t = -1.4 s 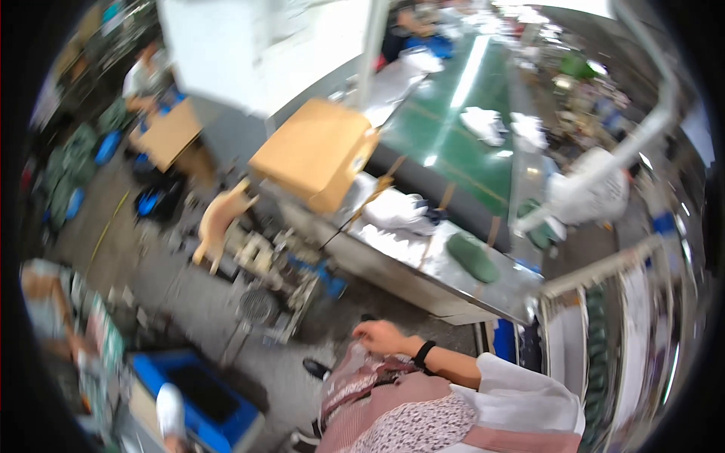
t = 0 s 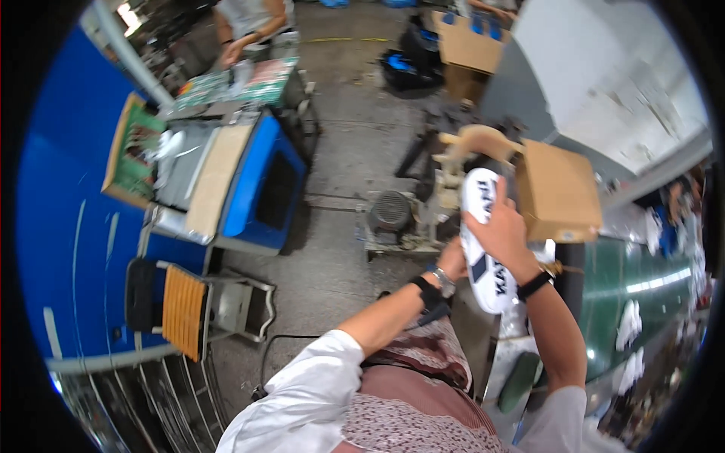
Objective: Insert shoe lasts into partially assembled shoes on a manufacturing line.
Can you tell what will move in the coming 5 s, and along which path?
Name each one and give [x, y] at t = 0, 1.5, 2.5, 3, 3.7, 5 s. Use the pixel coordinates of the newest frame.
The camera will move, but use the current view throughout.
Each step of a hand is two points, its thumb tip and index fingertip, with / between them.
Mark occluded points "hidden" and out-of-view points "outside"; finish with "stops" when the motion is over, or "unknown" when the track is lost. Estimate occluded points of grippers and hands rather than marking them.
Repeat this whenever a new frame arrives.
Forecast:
white sneaker: [489, 240] [410, 301] [513, 316] [540, 300] [587, 348] [587, 348]
white sneaker: [534, 288] [534, 288] [534, 288] [563, 287] [599, 345] [599, 345]
green shoe last: hidden [449, 222] [532, 380] [514, 376] [501, 371] outside
green shoe last: [519, 382] [519, 382] [519, 382] [519, 382] [490, 392] outside
left hand: [474, 238]/[482, 233] [395, 296]/[405, 282] [504, 318]/[535, 297] [542, 287]/[563, 286] [506, 363]/[507, 354] outside
right hand: [469, 215]/[506, 178] [482, 247]/[467, 242] [522, 382]/[543, 382] [515, 350]/[522, 348] [494, 376]/[473, 390] outside

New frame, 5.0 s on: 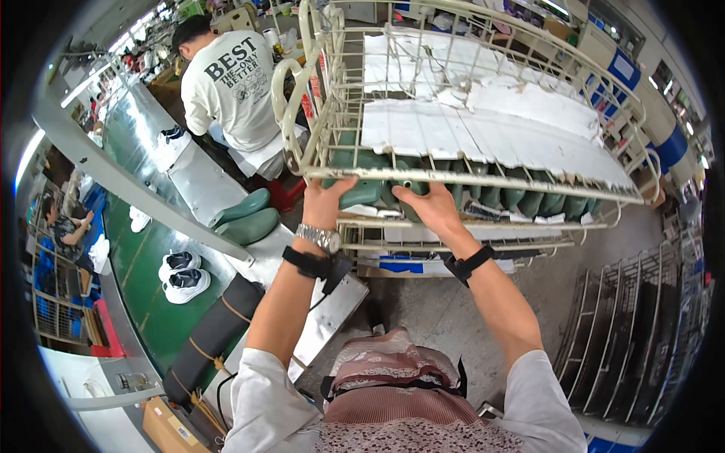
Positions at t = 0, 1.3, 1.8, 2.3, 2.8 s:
green shoe last: [358, 193] [324, 155] hidden hidden hidden
green shoe last: [409, 188] [364, 165] hidden hidden hidden
left hand: [353, 182]/[344, 172] [367, 237]/[341, 214] [409, 425]/[405, 427] [461, 448]/[463, 444] [465, 450]/[467, 445]
right hand: [396, 193]/[417, 180] [372, 189]/[385, 165] [373, 166]/[389, 142] outside outside

